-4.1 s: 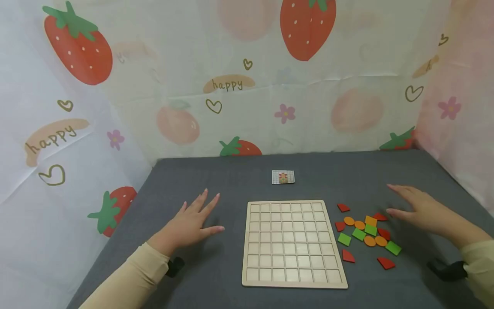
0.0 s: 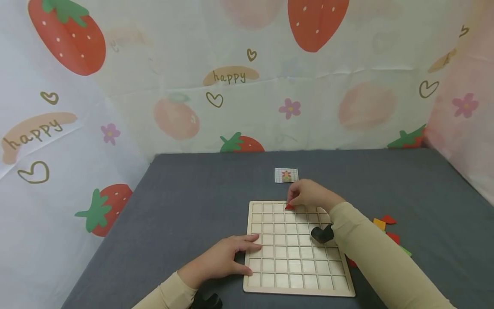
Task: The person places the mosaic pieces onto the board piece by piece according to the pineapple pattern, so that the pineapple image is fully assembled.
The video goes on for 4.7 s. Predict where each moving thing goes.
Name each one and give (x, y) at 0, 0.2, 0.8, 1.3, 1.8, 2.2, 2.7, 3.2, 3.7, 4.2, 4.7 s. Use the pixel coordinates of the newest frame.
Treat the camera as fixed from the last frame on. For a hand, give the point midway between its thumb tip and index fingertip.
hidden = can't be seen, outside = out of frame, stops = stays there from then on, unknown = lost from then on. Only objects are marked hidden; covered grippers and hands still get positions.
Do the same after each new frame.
red quarter-circle piece: (350, 210) (350, 210) (350, 210) (350, 210) (350, 210) (350, 210) (350, 210) (350, 210) (349, 208) (350, 206) (337, 196)
right hand: (284, 201) (284, 202) (284, 203) (282, 200) (279, 198) (285, 194) (312, 189) (337, 200) (340, 206) (342, 203) (329, 197)

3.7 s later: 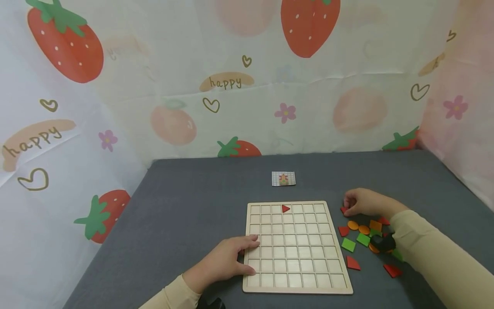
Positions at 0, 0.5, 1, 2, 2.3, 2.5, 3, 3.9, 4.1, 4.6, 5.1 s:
red quarter-circle piece: (344, 209) (345, 207) (333, 198) (283, 205) (279, 212) (278, 215) stops
right hand: (336, 207) (337, 205) (325, 198) (279, 202) (275, 207) (275, 209) (274, 210) (273, 212) stops

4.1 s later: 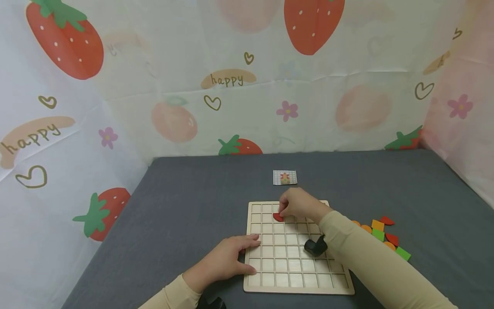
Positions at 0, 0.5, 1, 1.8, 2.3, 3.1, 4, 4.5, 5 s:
orange square piece: (378, 226) (378, 226) (378, 226) (378, 226) (378, 226) (378, 226) (378, 224) (377, 224) (353, 213)
right hand: (275, 211) (273, 212) (274, 214) (275, 213) (282, 206) (338, 208) (365, 220) (364, 221) (343, 207)

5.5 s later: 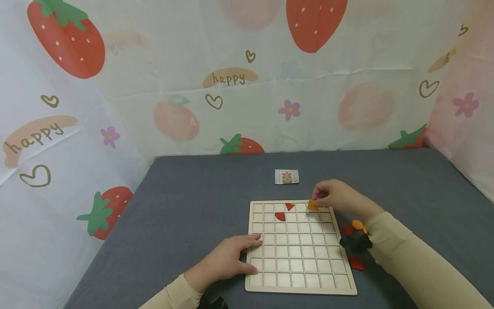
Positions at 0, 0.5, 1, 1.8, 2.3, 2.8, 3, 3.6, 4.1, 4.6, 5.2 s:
orange square piece: (313, 205) (295, 209) (291, 216) stops
right hand: (307, 200) (290, 203) (287, 208) (287, 209) (286, 202) (287, 203) (289, 204) (288, 201) (321, 200) (338, 219) (339, 226)

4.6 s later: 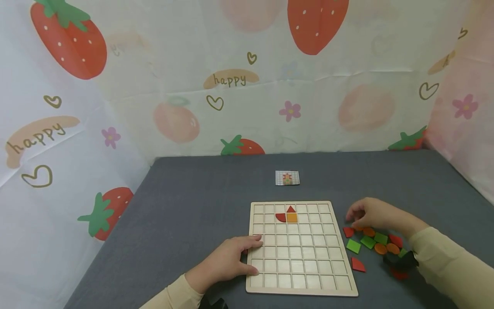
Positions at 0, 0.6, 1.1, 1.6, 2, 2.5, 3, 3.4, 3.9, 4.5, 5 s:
red quarter-circle piece: (349, 232) (349, 232) (350, 230) (335, 218) (319, 210) (305, 213) (302, 215) stops
right hand: (338, 220) (340, 227) (343, 223) (325, 211) (310, 204) (298, 205) (298, 208) stops

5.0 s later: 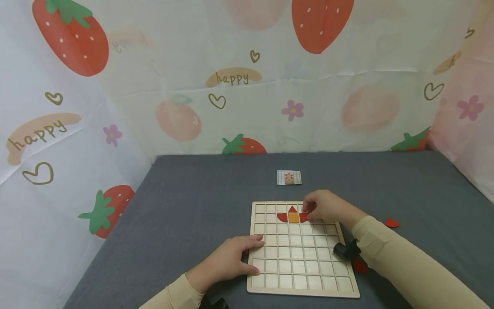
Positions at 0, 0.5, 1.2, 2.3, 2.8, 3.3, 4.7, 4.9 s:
red quarter-circle piece: (392, 224) (392, 224) (392, 224) hidden hidden hidden (384, 223) (373, 222)
right hand: (299, 212) (307, 206) (338, 208) (353, 222) (348, 223) (353, 227) (372, 219) (361, 215)

